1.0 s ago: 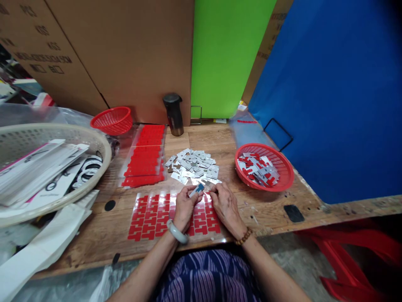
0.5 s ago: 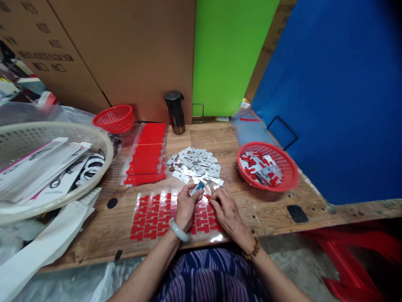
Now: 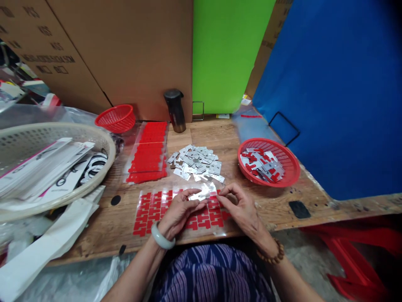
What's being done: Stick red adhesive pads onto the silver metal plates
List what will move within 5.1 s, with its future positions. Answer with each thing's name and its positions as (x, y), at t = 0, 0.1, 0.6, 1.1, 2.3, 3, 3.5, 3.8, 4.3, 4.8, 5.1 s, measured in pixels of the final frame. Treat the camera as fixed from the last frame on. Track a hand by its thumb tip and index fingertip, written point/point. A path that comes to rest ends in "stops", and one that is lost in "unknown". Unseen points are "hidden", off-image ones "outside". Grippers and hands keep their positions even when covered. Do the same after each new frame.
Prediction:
silver metal plate: (200, 195) (200, 200) (200, 204) stops
red adhesive pad: (213, 198) (211, 201) (206, 205) (206, 204) (206, 204) (206, 202) (208, 203) stops
left hand: (202, 203)/(200, 191) (202, 208)/(200, 195) (206, 211)/(204, 199) (206, 210)/(204, 198) (207, 211)/(204, 198) (208, 205)/(203, 198) (209, 206)/(205, 198) (209, 207)/(204, 198) (209, 207)/(204, 199) (208, 207)/(203, 200) (206, 208)/(202, 199)
right hand: (219, 196)/(222, 198) (217, 199)/(218, 200) (213, 203)/(213, 205) (213, 203)/(212, 203) (213, 203)/(213, 204) (213, 204)/(212, 207) (217, 202)/(215, 205) (216, 201)/(214, 204) (216, 202)/(213, 204) (215, 202)/(211, 204) (222, 194)/(218, 186)

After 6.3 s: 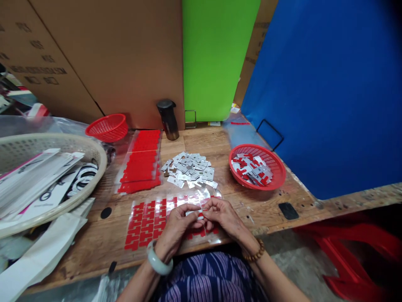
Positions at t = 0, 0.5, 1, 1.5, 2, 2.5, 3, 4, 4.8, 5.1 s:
silver metal plate: (194, 213) (226, 171) hidden hidden hidden hidden hidden hidden hidden hidden
red adhesive pad: (201, 217) (231, 177) hidden hidden hidden hidden hidden hidden hidden hidden
silver metal plate: hidden hidden hidden (200, 170) (196, 196) (200, 207) (200, 216) (193, 200) stops
left hand: (203, 213)/(199, 209) (200, 208)/(196, 203) (199, 208)/(196, 203) (198, 208)/(196, 204) (197, 204)/(189, 186) (203, 210)/(204, 214) (204, 216)/(204, 216) (194, 200)/(191, 198) (197, 198)/(195, 195) (197, 197)/(194, 195)
right hand: (202, 213)/(205, 214) (231, 182)/(233, 182) (193, 173)/(194, 170) (201, 176)/(198, 170) (204, 202)/(201, 193) (209, 212)/(207, 202) (211, 219)/(207, 214) (213, 204)/(210, 204) (214, 202)/(211, 205) (212, 206)/(210, 211)

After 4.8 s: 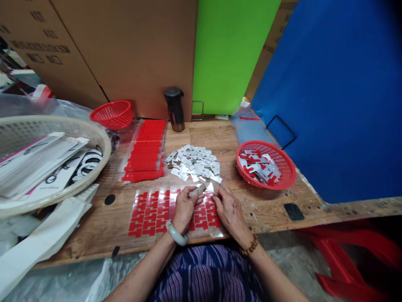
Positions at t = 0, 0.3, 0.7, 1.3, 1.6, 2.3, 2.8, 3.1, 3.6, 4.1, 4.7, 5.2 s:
silver metal plate: (199, 190) (198, 191) (198, 191) (200, 207) (202, 207) (203, 207) (203, 206) (202, 205) (200, 204) stops
red adhesive pad: hidden (211, 199) (212, 200) (209, 207) (208, 208) (208, 207) (208, 206) (207, 207) (207, 206) (208, 207) (207, 208) (205, 210)
left hand: (201, 192)/(198, 189) (200, 191)/(198, 189) (201, 191)/(198, 189) (205, 213)/(202, 201) (208, 214)/(204, 202) (208, 214)/(205, 201) (207, 213)/(205, 200) (208, 212)/(204, 201) (208, 207)/(203, 202) (208, 208)/(203, 202) stops
right hand: (218, 197)/(215, 200) (216, 201)/(214, 206) (220, 203)/(219, 207) (216, 204)/(217, 206) (214, 208)/(215, 209) (215, 206)/(215, 209) (215, 205)/(216, 208) (214, 206)/(215, 208) (214, 209)/(214, 211) (218, 206)/(216, 210) (215, 206)/(214, 208) (213, 206)/(212, 207)

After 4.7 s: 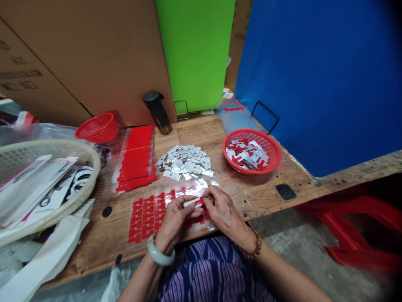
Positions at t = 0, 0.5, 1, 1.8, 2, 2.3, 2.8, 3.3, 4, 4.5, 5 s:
silver metal plate: (192, 202) (191, 202) (191, 204) (192, 206) (193, 206) (197, 195) hidden hidden hidden hidden hidden
red adhesive pad: (199, 203) (198, 205) (199, 204) (197, 209) (199, 208) (203, 196) hidden hidden hidden hidden hidden
silver metal plate: hidden hidden hidden hidden hidden hidden hidden (196, 168) (193, 197) (194, 199) (195, 194)
left hand: (199, 204)/(195, 198) (198, 205)/(195, 199) (197, 205)/(195, 200) (200, 206)/(198, 202) (201, 206)/(200, 203) (191, 196)/(193, 193) (199, 206)/(203, 199) (199, 201)/(200, 195) (197, 195)/(193, 194) (196, 198)/(193, 195) (199, 195)/(192, 192)
right hand: (206, 199)/(205, 202) (205, 199)/(203, 201) (210, 193)/(210, 188) (199, 208)/(200, 206) (200, 205)/(203, 207) (207, 192)/(210, 195) (199, 173)/(199, 170) (202, 168)/(200, 174) (204, 202)/(199, 196) (207, 202)/(199, 194) (218, 210)/(212, 211)

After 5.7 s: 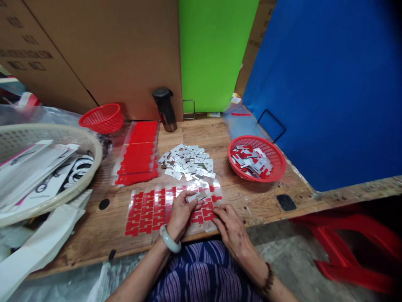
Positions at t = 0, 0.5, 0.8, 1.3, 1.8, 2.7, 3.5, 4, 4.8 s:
silver metal plate: (197, 197) (197, 196) (197, 195) (198, 204) stops
red adhesive pad: hidden (209, 218) (211, 222) (211, 203) (206, 206) stops
left hand: (202, 197)/(195, 194) (201, 197)/(195, 194) (200, 197)/(194, 192) (200, 207)/(199, 196) (204, 210)/(202, 200) (208, 208)/(203, 201) (206, 207)/(200, 200) stops
right hand: (216, 218)/(210, 212) (216, 218)/(214, 222) (218, 224)/(219, 230) (219, 204)/(221, 205) (214, 205)/(213, 206) (213, 206)/(212, 208) (213, 206)/(212, 208) (213, 205)/(211, 208) (213, 205)/(209, 205)

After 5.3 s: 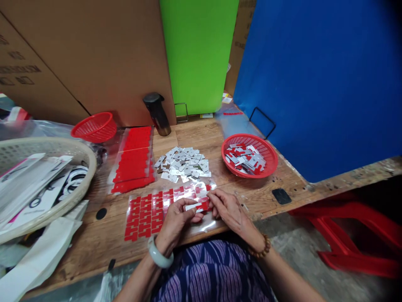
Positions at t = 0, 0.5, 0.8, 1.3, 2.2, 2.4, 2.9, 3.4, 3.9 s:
left hand: (200, 209)/(195, 203) (202, 209)/(198, 204) (198, 204)/(196, 199) (199, 218)/(202, 204) (202, 217)/(206, 202) (199, 220)/(205, 204) (200, 220)/(205, 204) (200, 220)/(205, 204) (199, 221)/(200, 203)
right hand: (212, 195)/(209, 203) (203, 201)/(204, 208) (210, 197)/(212, 201) (239, 179)/(235, 171) (241, 173)/(238, 171) (213, 175)/(207, 170) (192, 166)/(189, 162) (204, 170)/(198, 169) (203, 165)/(202, 167)

